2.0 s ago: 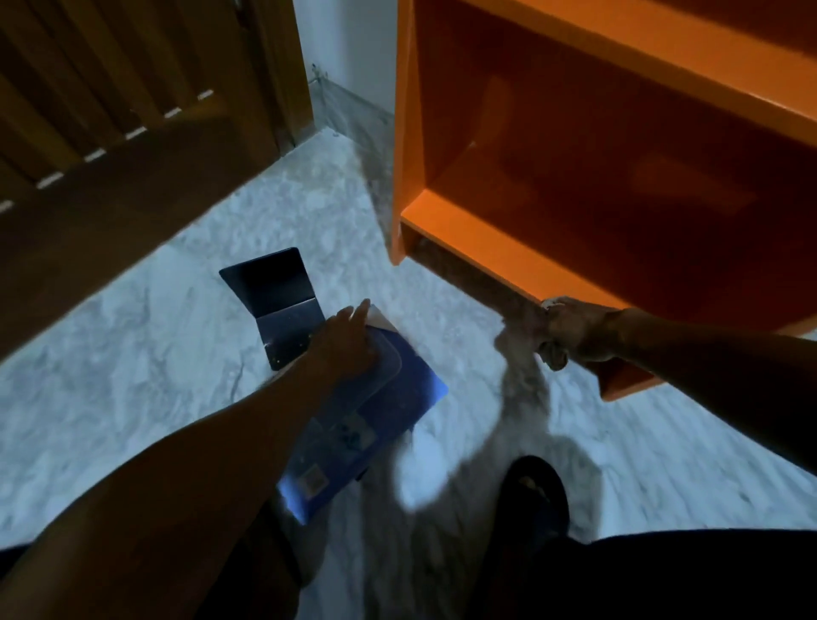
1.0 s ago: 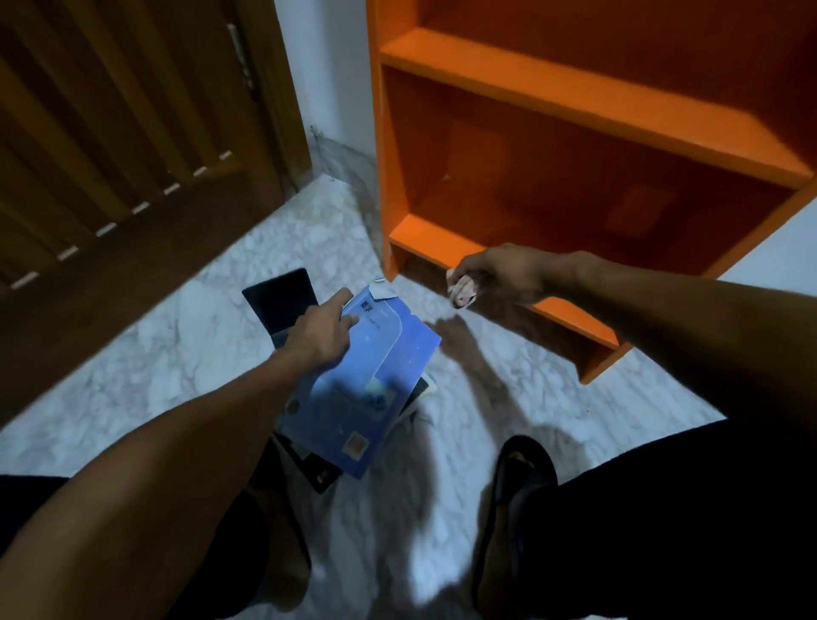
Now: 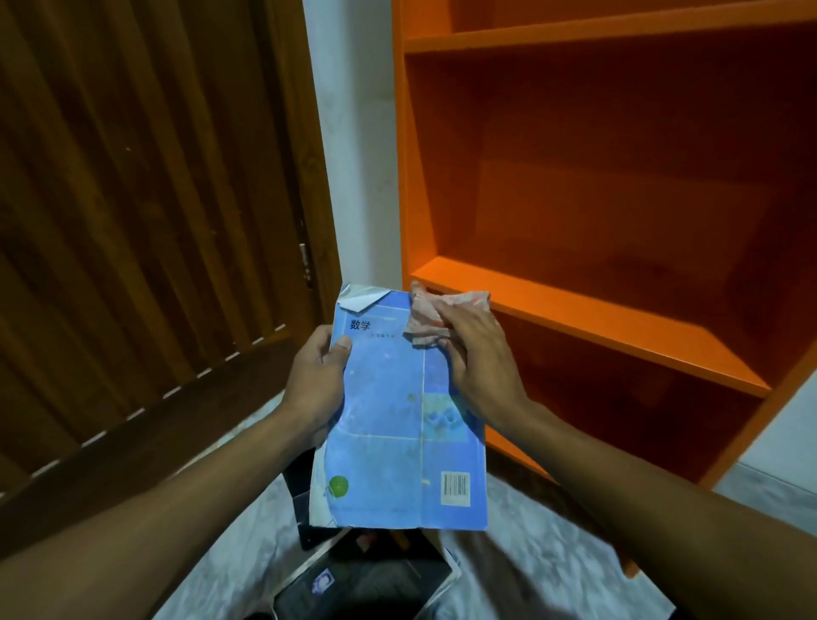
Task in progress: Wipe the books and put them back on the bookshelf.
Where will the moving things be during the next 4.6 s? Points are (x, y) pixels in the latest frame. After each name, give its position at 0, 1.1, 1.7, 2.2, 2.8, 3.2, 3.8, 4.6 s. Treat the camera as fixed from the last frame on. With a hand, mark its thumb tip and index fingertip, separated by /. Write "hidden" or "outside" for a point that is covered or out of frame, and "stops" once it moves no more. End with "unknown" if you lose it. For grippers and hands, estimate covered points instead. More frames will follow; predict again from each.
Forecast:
striped white and pink rag: (438, 316) (374, 337) (426, 475) (406, 447) (380, 410) (505, 272) (386, 435) (390, 332)
blue Chinese math textbook: (401, 412) (407, 403) (347, 344) (367, 387) (353, 377) (384, 397) (325, 353) (403, 439)
left hand: (346, 332)/(359, 334) (353, 336)/(369, 335) (270, 312)/(290, 305) (313, 352)/(310, 345) (337, 364)/(341, 335) (346, 342)/(355, 320) (291, 312)/(304, 299) (371, 353)/(386, 341)
right hand: (441, 341)/(437, 304) (392, 357)/(380, 324) (437, 464)/(412, 446) (414, 390)/(404, 381) (369, 422)/(366, 379) (501, 287)/(508, 260) (413, 439)/(380, 425) (392, 351)/(379, 337)

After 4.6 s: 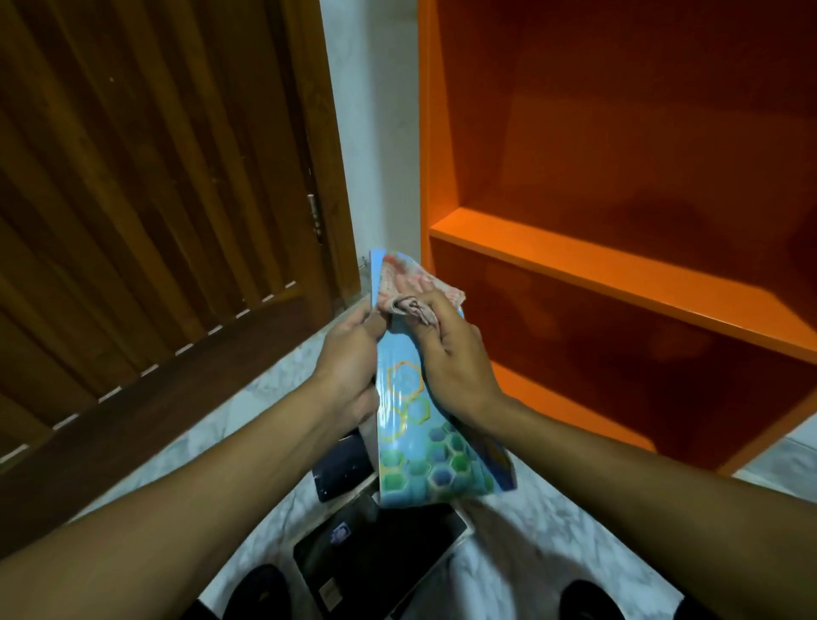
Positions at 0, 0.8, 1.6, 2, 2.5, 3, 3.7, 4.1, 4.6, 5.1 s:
striped white and pink rag: (411, 291) (457, 439) (505, 273) (535, 194) (555, 224) (547, 264) (471, 446) (470, 428) (477, 408) (489, 362)
blue Chinese math textbook: (421, 403) (356, 324) (458, 143) (541, 62) (524, 79) (502, 104) stops
black Cyber Law book: (379, 555) (379, 555) hidden hidden hidden hidden (388, 551) (392, 546) (402, 545) (392, 360)
left hand: (390, 314)/(406, 300) (313, 270)/(333, 257) (373, 245)/(382, 237) (456, 166)/(459, 168) (475, 167)/(482, 160) (466, 190)/(454, 193) (382, 494)/(368, 482) (384, 523)/(356, 492) (392, 495)/(387, 495) (344, 334)/(349, 336)
right hand: (413, 312)/(399, 296) (422, 361)/(430, 364) (509, 193)/(509, 177) (581, 110)/(584, 125) (595, 148)/(586, 168) (580, 189)/(571, 207) (478, 411)/(472, 405) (479, 398)/(470, 394) (493, 382)/(486, 375) (510, 347)/(491, 341)

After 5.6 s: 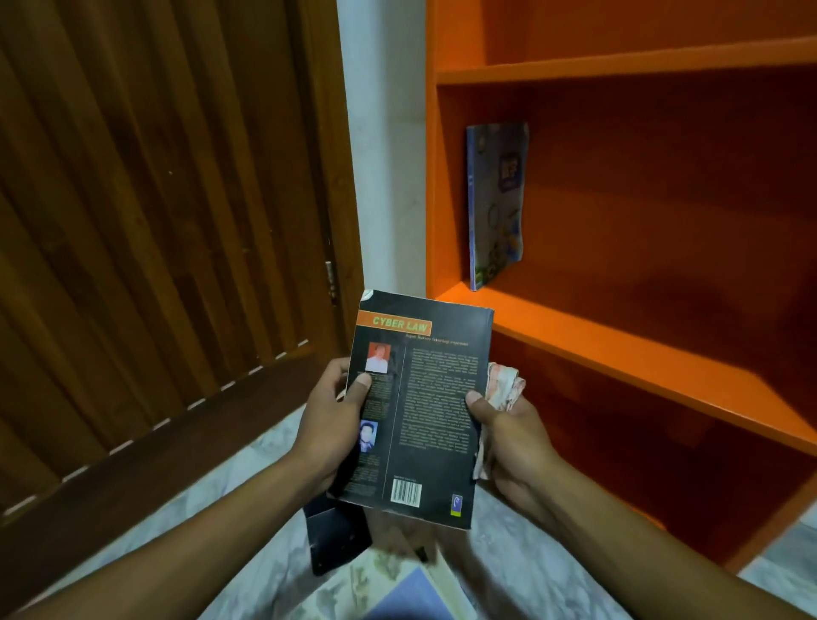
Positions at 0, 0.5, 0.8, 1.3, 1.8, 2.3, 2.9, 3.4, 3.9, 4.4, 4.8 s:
striped white and pink rag: (502, 390) (509, 382) (509, 327) (426, 413) (468, 397) (432, 379) (441, 498) (432, 492) (403, 461) (505, 385) (492, 341)
black Cyber Law book: (414, 408) (416, 411) (433, 429) (380, 371) (379, 427) (438, 397) (369, 360) (385, 386) (371, 387) (405, 416) (445, 435)
left hand: (365, 373)/(373, 366) (373, 378)/(378, 365) (400, 391)/(409, 381) (336, 351)/(346, 343) (359, 375)/(368, 389) (406, 373)/(410, 367) (312, 340)/(324, 339) (342, 353)/(317, 336) (375, 398)/(357, 366) (363, 381)/(361, 351) (412, 388)/(417, 351)
right hand: (470, 398)/(459, 382) (499, 364)/(474, 372) (504, 349)/(490, 315) (452, 459)/(413, 423) (486, 362)/(472, 364) (428, 423)/(405, 367) (445, 441)/(434, 461) (416, 419)/(425, 398) (392, 477)/(383, 443) (518, 369)/(504, 367) (493, 357)/(484, 342)

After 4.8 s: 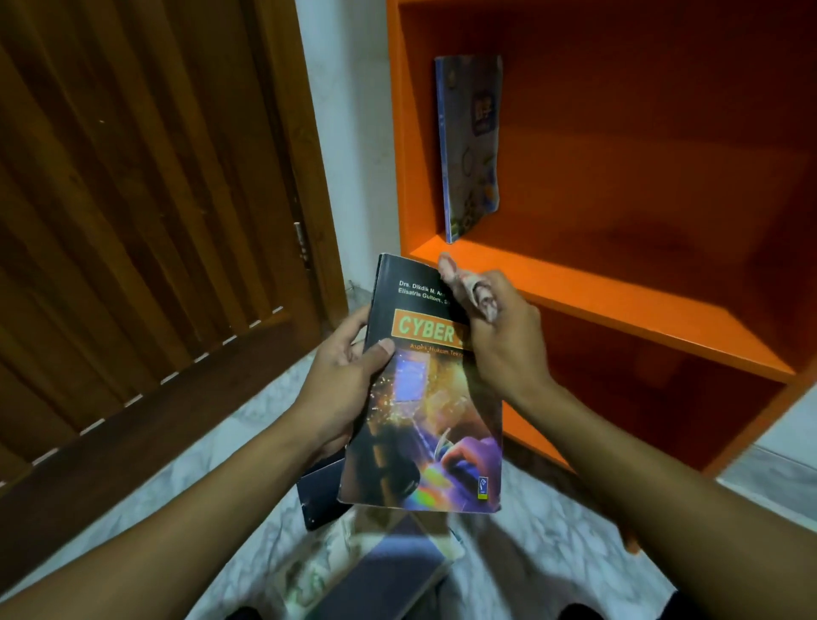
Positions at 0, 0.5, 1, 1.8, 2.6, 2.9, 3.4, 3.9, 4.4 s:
striped white and pink rag: (470, 289) (395, 410) (459, 294) (353, 447) (470, 354) (502, 233) (550, 222) (540, 240) (479, 366)
black Cyber Law book: (425, 386) (344, 354) (379, 402) (332, 360) (400, 274) (438, 154) (497, 137) (486, 137) (475, 157)
left hand: (389, 342)/(392, 304) (311, 321)/(316, 302) (352, 337)/(364, 325) (280, 319)/(293, 311) (338, 297)/(348, 276) (388, 231)/(391, 224) (452, 201)/(454, 191) (453, 194)/(443, 189) (379, 326)/(375, 321)
right hand: (471, 305)/(461, 290) (413, 430)/(394, 409) (465, 304)/(448, 280) (364, 457)/(343, 461) (463, 300)/(455, 299) (512, 174)/(511, 160) (572, 165)/(574, 172) (556, 185)/(555, 192) (489, 347)/(482, 341)

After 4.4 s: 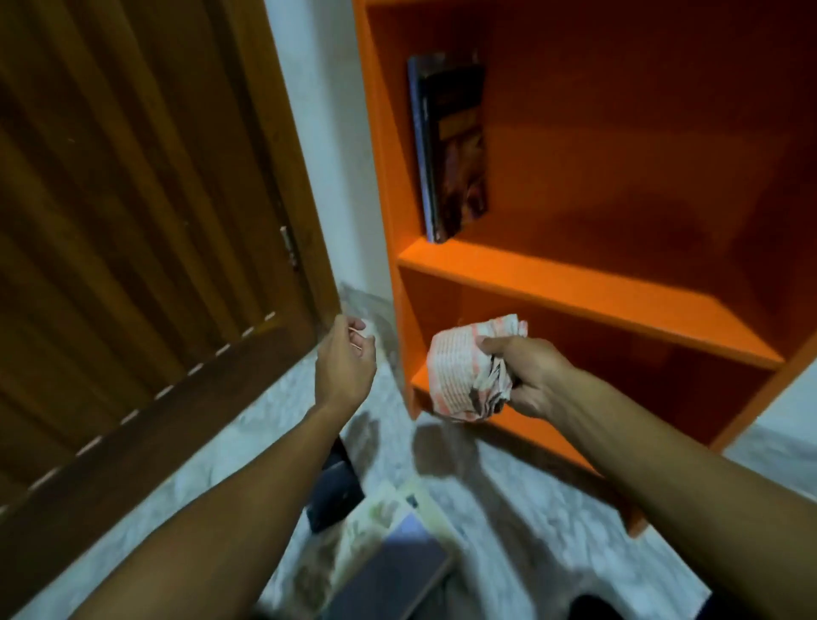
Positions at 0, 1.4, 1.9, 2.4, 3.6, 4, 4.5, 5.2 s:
striped white and pink rag: (470, 369) (448, 412) (455, 382) (502, 288) (495, 316) (411, 362) (371, 464) (444, 392)
kolam hias garden pond book: (377, 562) (377, 589) (361, 441) (377, 404) (371, 416) (422, 407) (329, 362) (349, 386)
left hand: (368, 333)/(363, 329) (358, 542)/(355, 531) (340, 390)/(340, 399) (332, 350)/(346, 352) (349, 356)/(368, 357) (389, 363)/(409, 356) (292, 336)/(310, 325) (341, 337)/(306, 300)
right hand: (478, 350)/(471, 344) (452, 401)/(443, 392) (454, 361)/(439, 366) (500, 279)/(491, 279) (502, 285)/(493, 296) (416, 390)/(405, 330) (382, 487)/(358, 474) (404, 391)/(402, 374)

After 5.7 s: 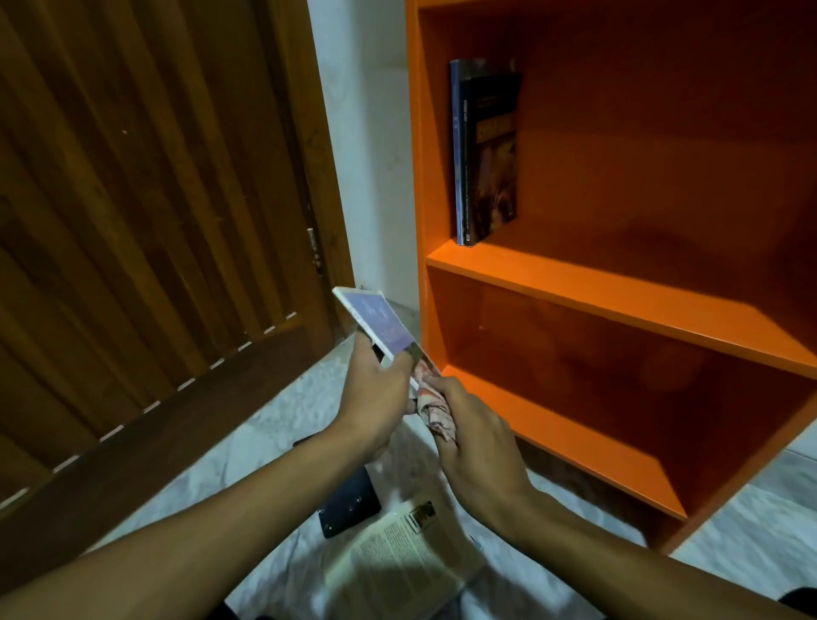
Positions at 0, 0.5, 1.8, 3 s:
striped white and pink rag: (433, 403) (495, 382) (425, 460) (390, 468)
kolam hias garden pond book: (383, 330) (389, 348) (376, 368) (380, 361)
left hand: (406, 343)/(396, 317) (347, 329)/(347, 309) (319, 322)/(332, 317) (327, 326)/(341, 318)
right hand: (434, 419)/(417, 377) (517, 358)/(498, 354) (421, 428)/(414, 435) (407, 477)/(375, 465)

